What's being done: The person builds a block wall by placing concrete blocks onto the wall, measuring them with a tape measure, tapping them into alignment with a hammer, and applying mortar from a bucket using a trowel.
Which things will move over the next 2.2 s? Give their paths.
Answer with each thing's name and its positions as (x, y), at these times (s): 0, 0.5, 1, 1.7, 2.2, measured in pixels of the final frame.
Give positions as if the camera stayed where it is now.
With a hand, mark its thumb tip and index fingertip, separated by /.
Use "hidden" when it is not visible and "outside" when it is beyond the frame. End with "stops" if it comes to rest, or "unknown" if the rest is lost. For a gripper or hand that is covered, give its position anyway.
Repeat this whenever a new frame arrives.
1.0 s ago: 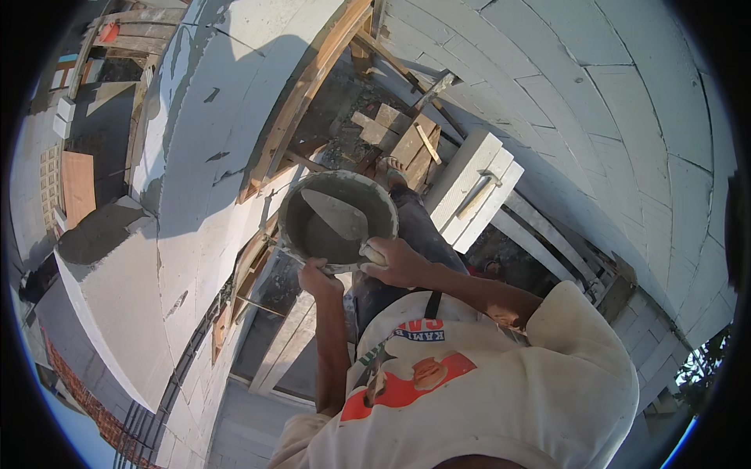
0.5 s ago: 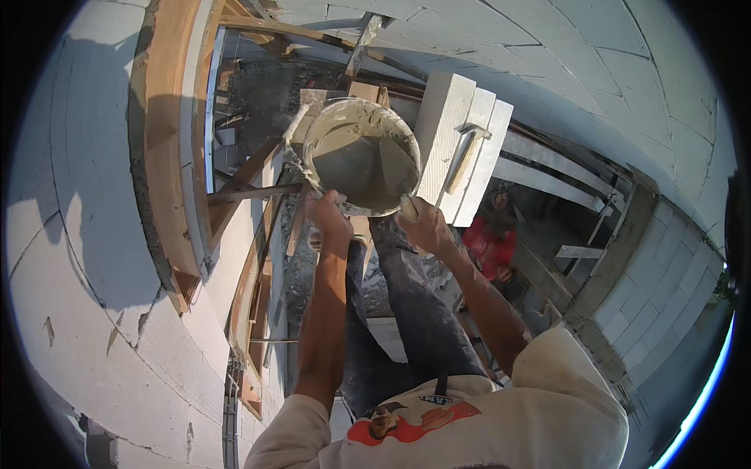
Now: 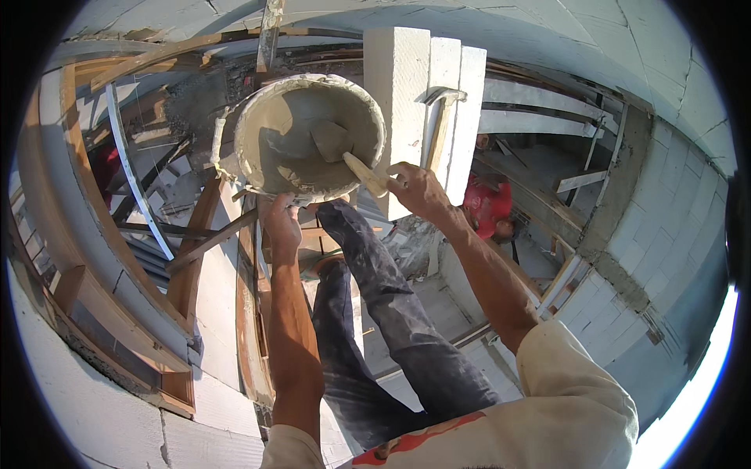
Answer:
claw hammer with wooden handle: (441, 127) (451, 126) (464, 122) stops
white concrete block: (399, 111) (399, 111) (399, 111) (398, 106) (431, 147)
left hand: (289, 194)/(285, 187) (285, 219)/(275, 209) (307, 276)/(301, 265) (320, 307)/(315, 298) (306, 327)/(298, 316)
right hand: (395, 178)/(400, 167) (447, 125)/(461, 122) (410, 162)/(436, 148) (385, 165)/(427, 152) (442, 186)/(470, 163)

